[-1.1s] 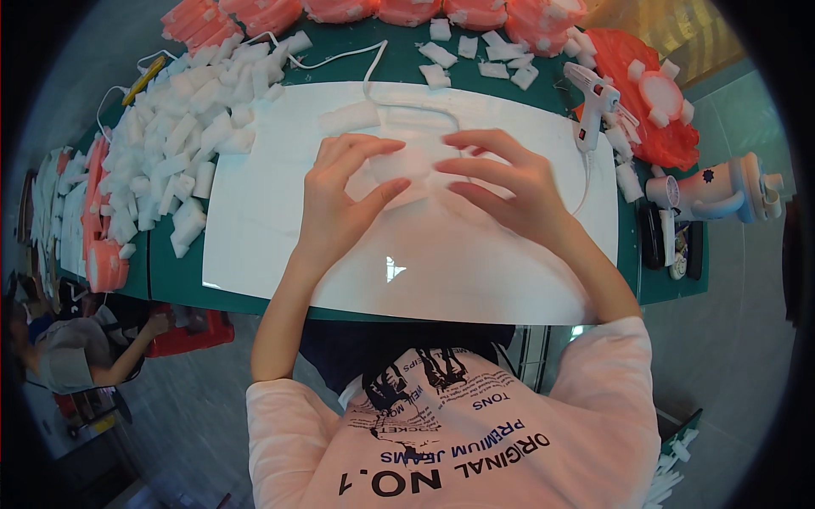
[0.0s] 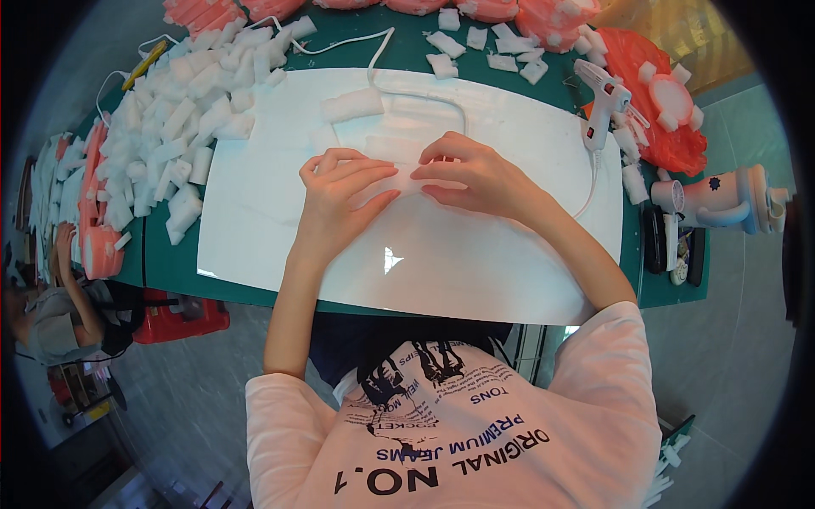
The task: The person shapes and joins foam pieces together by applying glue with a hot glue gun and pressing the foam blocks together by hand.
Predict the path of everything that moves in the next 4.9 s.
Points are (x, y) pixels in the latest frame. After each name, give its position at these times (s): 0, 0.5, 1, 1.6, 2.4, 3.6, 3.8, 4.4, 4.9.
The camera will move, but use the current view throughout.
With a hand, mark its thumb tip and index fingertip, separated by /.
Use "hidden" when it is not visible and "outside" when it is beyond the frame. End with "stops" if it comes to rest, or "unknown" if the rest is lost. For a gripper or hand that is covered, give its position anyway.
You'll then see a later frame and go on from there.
thick white foam block: (352, 106) (352, 106) (352, 106) (352, 106) (403, 72) (422, 181) (423, 182) hidden hidden
flat white foam piece: (407, 179) (406, 181) (403, 181) (403, 182) (407, 183) (386, 195) (384, 195) hidden hidden
long white foam strip: (396, 146) (396, 146) (396, 146) (393, 142) (364, 129) stops
left hand: (390, 197)/(393, 172) (396, 198)/(394, 178) (392, 194)/(393, 180) (396, 194)/(384, 193) (401, 194)/(386, 182) (403, 204)/(393, 174) (403, 204)/(391, 178) (395, 204)/(384, 185) (403, 208)/(385, 186)
right hand: (432, 192)/(418, 181) (431, 194)/(426, 183) (440, 158)/(429, 147) (415, 158)/(405, 143) (420, 95)/(400, 59) (445, 195)/(400, 189) (442, 187)/(403, 187) (439, 186)/(413, 188) (435, 194)/(406, 189)

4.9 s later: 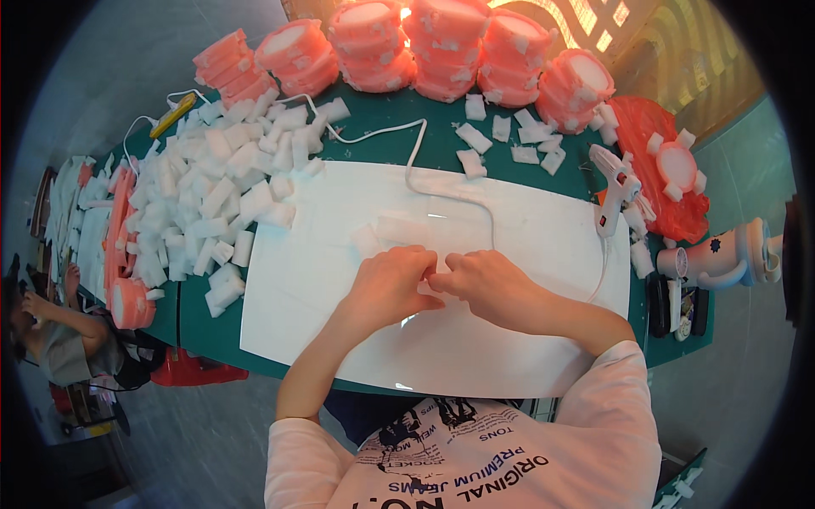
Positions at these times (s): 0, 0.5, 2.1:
left hand: (436, 303)/(421, 284) (436, 302)/(419, 282) (426, 310)/(422, 260)
right hand: (465, 290)/(439, 287) (466, 296)/(444, 282) (479, 287)/(448, 260)

